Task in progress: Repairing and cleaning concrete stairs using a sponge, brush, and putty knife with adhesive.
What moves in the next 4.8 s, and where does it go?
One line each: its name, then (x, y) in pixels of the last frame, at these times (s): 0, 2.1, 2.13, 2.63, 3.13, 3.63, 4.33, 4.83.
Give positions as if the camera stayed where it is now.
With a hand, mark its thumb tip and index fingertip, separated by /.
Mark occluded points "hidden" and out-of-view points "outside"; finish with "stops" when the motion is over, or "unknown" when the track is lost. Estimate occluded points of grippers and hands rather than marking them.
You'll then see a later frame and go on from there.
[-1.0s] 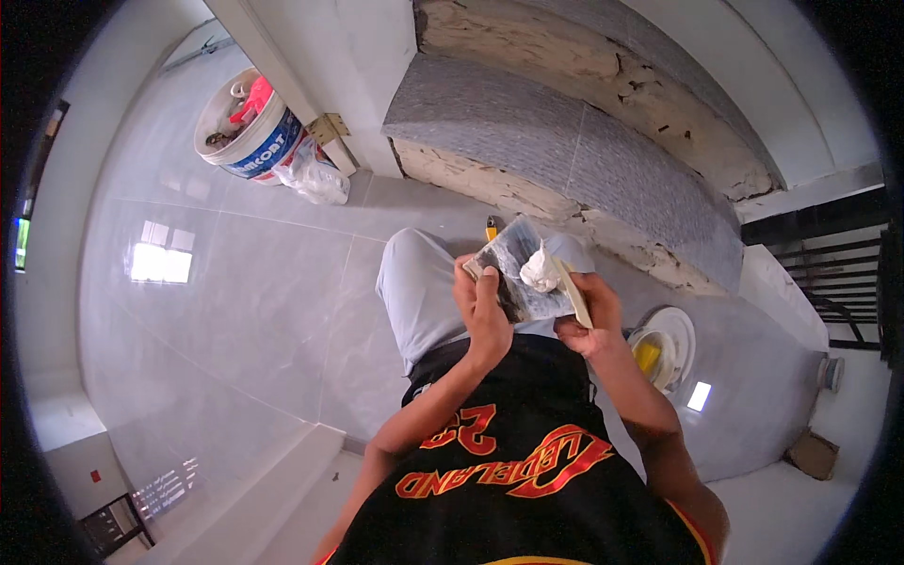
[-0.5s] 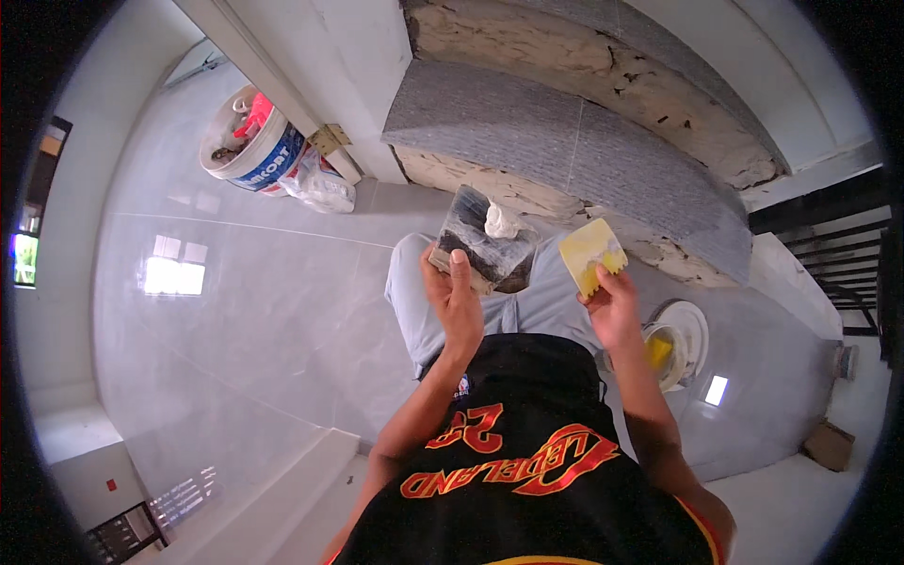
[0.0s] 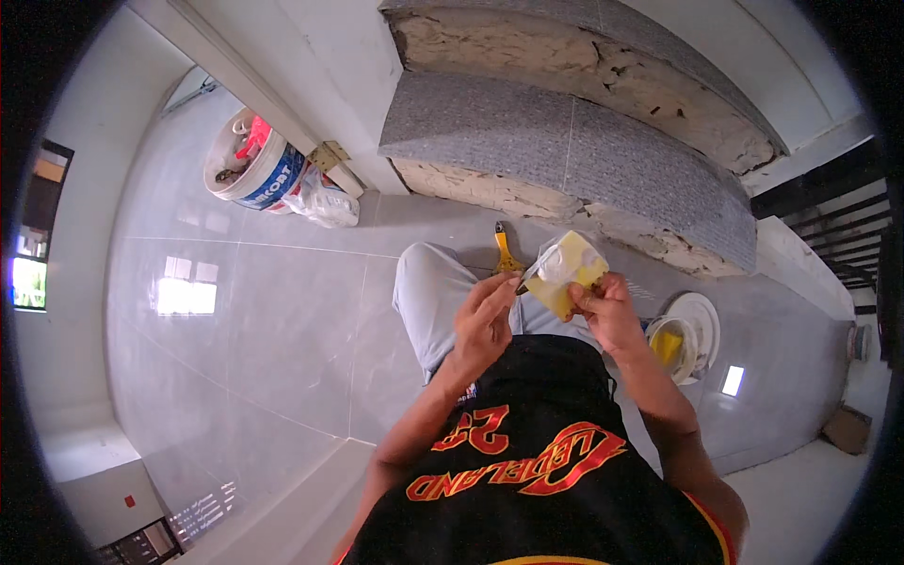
wide metal putty knife: (534, 270) (387, 274) (388, 273) (387, 270) (387, 260) (395, 212) (366, 244) (378, 235)
yellow plastic scraper: (568, 274) (400, 146) (401, 145) (403, 134) (413, 121) (401, 179) (407, 111) (410, 94)
left hand: (506, 288)/(510, 273) (361, 275)/(364, 265) (362, 274)/(365, 264) (363, 271)/(366, 260) (363, 261)/(369, 250) (373, 207)/(377, 198) (346, 244)/(350, 234) (356, 233)/(362, 224)
right hand: (574, 282)/(566, 274) (420, 146)/(402, 143) (419, 147)/(402, 144) (430, 130)/(410, 131) (434, 115)/(422, 113) (424, 177)/(397, 174) (430, 115)/(410, 111) (426, 95)/(419, 94)

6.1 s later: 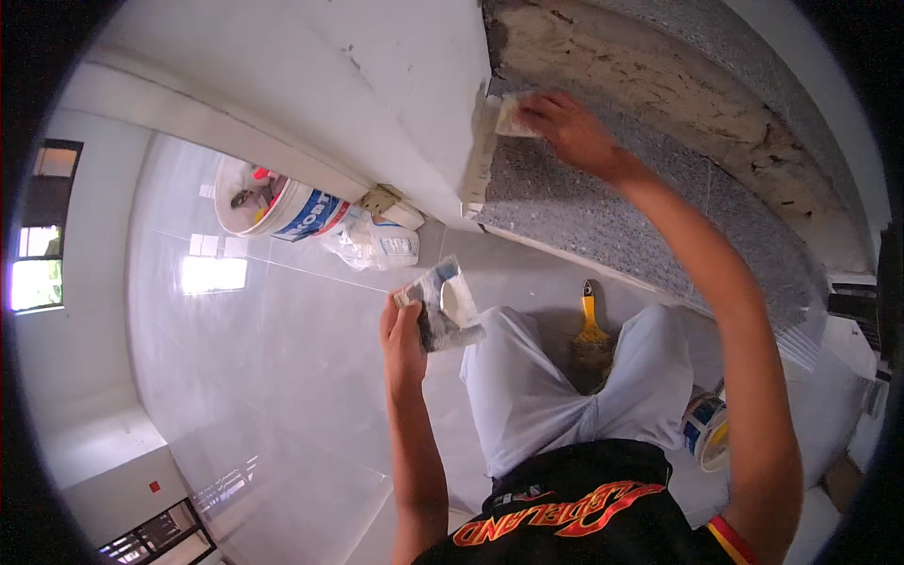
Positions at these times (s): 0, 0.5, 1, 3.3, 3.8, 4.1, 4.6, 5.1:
wide metal putty knife: (441, 307) (447, 312) (433, 315) (501, 367) (562, 402) (592, 414) (560, 412) (459, 366)
yellow plastic scraper: (516, 116) (492, 108) (535, 187) (730, 448) hidden hidden hidden hidden
left hand: (414, 300)/(417, 282) (420, 308)/(424, 286) (405, 317)/(413, 294) (506, 382)/(491, 355) (540, 396)/(547, 369) (569, 403)/(581, 379) (527, 394)/(541, 369) (438, 360)/(447, 334)
right hand: (547, 128)/(520, 117) (532, 111)/(519, 108) (564, 202)/(546, 186) (732, 451)/(734, 451) (752, 437)/(754, 432) (753, 425)/(770, 395) (638, 426)/(632, 431) (546, 170)/(542, 137)

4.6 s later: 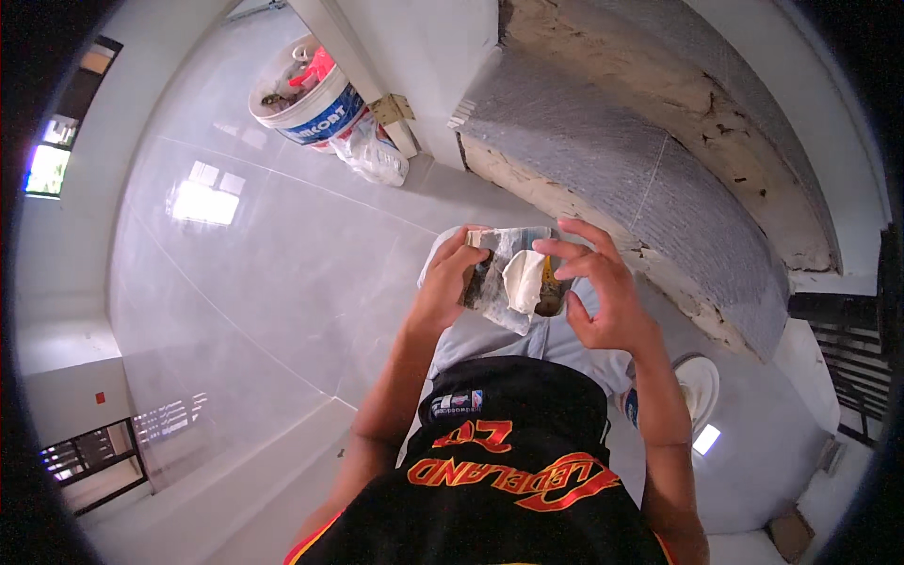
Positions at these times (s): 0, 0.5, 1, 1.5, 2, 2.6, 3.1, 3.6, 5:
wide metal putty knife: (506, 275) (423, 238) (403, 245) (405, 246) (404, 247) (402, 250) (399, 253) (410, 240) (403, 222)
left hand: (478, 247)/(494, 231) (407, 227)/(420, 212) (386, 234)/(395, 222) (392, 235)/(400, 224) (388, 238)/(397, 227) (387, 240)/(396, 228) (383, 241)/(392, 228) (392, 228)/(402, 216) (388, 212)/(402, 206)
right hand: (578, 290)/(570, 273) (526, 105)/(527, 82) (502, 76)/(506, 59) (493, 94)/(495, 79) (501, 87)/(504, 67) (495, 91)/(497, 72) (474, 143)/(471, 122) (470, 174)/(460, 146) (458, 161)/(458, 134)

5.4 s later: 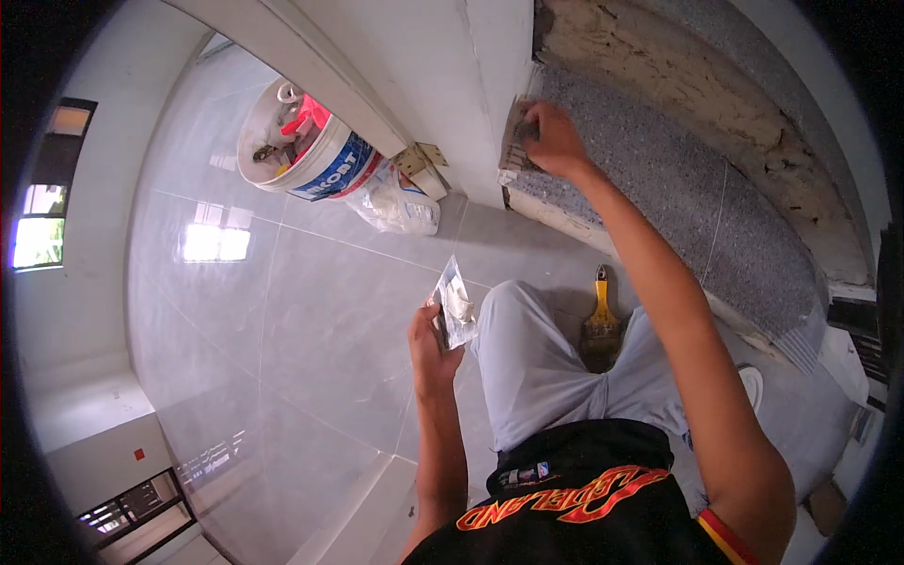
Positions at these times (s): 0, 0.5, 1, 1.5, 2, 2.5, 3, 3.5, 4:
wide metal putty knife: (452, 305) (470, 300) (488, 290) (453, 288) (444, 299) (457, 295) (445, 289) (434, 309) (440, 313)
left hand: (435, 298)/(447, 286) (450, 290)/(464, 276) (466, 278)/(481, 260) (434, 286)/(445, 271) (427, 297)/(438, 285) (437, 286)/(450, 282) (431, 284)/(444, 266) (423, 307)/(431, 298) (426, 310)/(437, 291)
right hand: (531, 138)/(533, 120) (530, 260)/(509, 214) (564, 305)/(529, 257) (555, 135)/(553, 108) (527, 86)/(534, 60) (539, 169)/(529, 135) (564, 189)/(553, 160) (535, 91)/(541, 74) (520, 156)/(519, 131)

